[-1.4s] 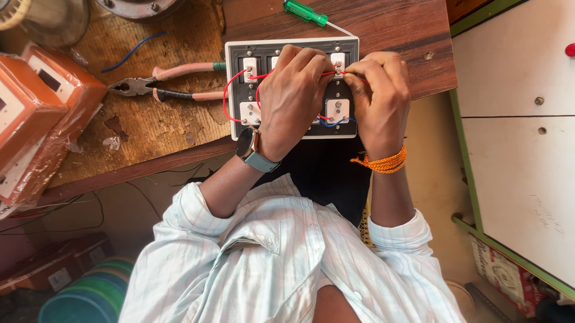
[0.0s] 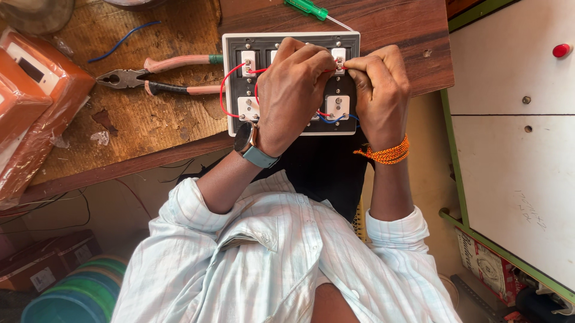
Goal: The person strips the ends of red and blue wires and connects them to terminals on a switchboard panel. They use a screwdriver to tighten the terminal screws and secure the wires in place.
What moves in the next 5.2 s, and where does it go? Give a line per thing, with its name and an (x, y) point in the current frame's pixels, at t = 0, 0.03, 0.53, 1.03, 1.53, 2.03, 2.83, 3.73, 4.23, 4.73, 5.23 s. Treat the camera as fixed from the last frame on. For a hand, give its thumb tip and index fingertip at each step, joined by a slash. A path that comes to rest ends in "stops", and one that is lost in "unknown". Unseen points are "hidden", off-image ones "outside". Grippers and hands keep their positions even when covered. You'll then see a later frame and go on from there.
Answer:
green-handled screwdriver: (318, 13) (318, 13) (318, 13) (344, 21) (381, 34) (364, 41) (362, 38) (356, 46) (361, 38) (355, 42) (357, 36)
short red wire: (344, 68) (345, 68) (375, 84) (371, 78) (376, 83) (376, 81) (374, 84) (379, 82) (382, 85) (367, 72) (366, 69)
left hand: (333, 71)/(329, 67) (333, 71)/(329, 67) (331, 67)/(328, 64) (330, 63)/(333, 46) (342, 64)/(337, 57) stops
right hand: (348, 67)/(351, 62) (348, 67)/(351, 62) outside outside (377, 43)/outside (360, 44)/(367, 22) (356, 49)/(368, 20) (347, 49)/(355, 20) (347, 43)/(367, 15) (341, 49)/(352, 19) (343, 45)/(358, 16)

